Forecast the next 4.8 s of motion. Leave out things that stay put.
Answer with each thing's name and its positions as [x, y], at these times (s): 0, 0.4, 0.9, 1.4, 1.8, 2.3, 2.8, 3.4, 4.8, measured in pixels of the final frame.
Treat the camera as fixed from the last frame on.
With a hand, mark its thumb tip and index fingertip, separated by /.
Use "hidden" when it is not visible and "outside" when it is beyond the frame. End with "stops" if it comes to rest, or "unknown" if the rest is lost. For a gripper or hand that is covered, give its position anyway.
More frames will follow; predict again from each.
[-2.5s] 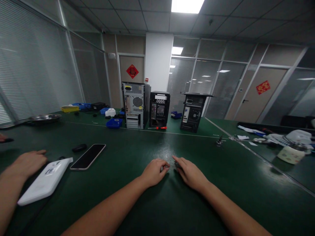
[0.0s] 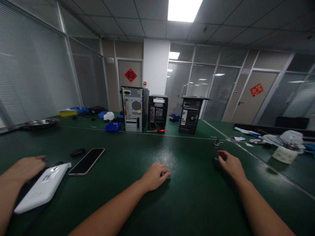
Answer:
small round metal part: [216, 160] [216, 160] [216, 160] [216, 162] [212, 158] [175, 172] hidden hidden [209, 158]
right hand: [219, 157]/[218, 154] [218, 158]/[217, 156] [216, 156]/[217, 158] [216, 157]/[214, 156] [211, 160]/[209, 154] [177, 175]/[169, 165] [172, 179]/[164, 165] [175, 176]/[169, 171] [212, 152]/[212, 151]

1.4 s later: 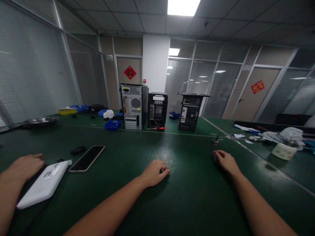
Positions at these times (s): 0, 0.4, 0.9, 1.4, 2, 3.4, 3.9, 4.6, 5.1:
small round metal part: [215, 159] [212, 155] [174, 168] hidden hidden [208, 155] stops
right hand: [216, 153]/[214, 153] [210, 157]/[208, 151] [176, 171]/[169, 162] [171, 175]/[163, 162] [174, 173]/[169, 168] [212, 149]/[212, 148] [209, 152]/[208, 150] stops

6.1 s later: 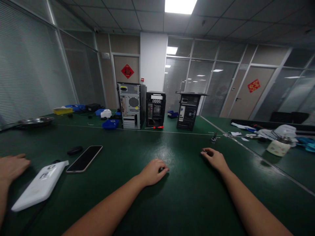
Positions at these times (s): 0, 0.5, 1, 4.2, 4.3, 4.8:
small round metal part: [204, 152] [177, 164] [172, 166] [211, 154] stops
left hand: [168, 170]/[168, 173] [168, 170]/[168, 171] [168, 169]/[164, 172] [179, 176]/[169, 171] [174, 156]/[167, 156] [126, 146]/[127, 137]
right hand: [203, 153]/[203, 150] [178, 166]/[172, 159] [175, 169]/[169, 163] [212, 150]/[212, 149] [212, 150]/[212, 150] [213, 151]/[214, 151]

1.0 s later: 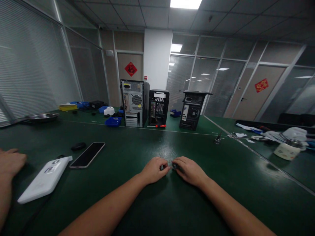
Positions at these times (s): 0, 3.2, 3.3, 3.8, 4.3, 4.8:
small round metal part: [175, 166] [216, 155] stops
left hand: [170, 169]/[167, 172] [183, 178]/[173, 172] [178, 157]/[170, 156] [129, 144]/[129, 135] [106, 145]/[90, 145] [106, 146]/[91, 145]
right hand: [178, 169]/[172, 163] [216, 152]/[216, 150] [217, 152]/[217, 151] [217, 152]/[218, 153] [215, 152]/[216, 152] [220, 151]/[220, 150]

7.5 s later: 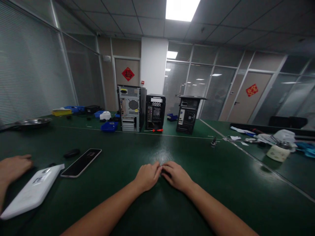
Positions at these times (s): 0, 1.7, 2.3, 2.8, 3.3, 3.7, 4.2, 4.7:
small round metal part: hidden hidden hidden hidden [206, 157] [212, 160] stops

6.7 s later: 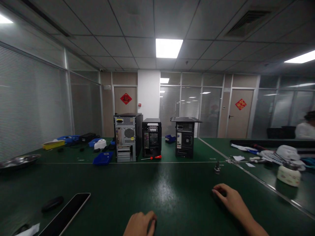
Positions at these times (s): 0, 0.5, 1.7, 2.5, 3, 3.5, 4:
left hand: [152, 223]/[155, 223] [159, 222]/[162, 220] [162, 223]/[164, 216] [169, 227]/[165, 221] [166, 224]/[164, 220] [171, 232]/outside [159, 216]/[156, 224]
right hand: [215, 191]/[214, 191] [217, 191]/[220, 195] [213, 199]/[208, 185] [174, 234]/[165, 215] [179, 222]/[170, 201] [169, 234]/[170, 232] [221, 188]/[220, 188]

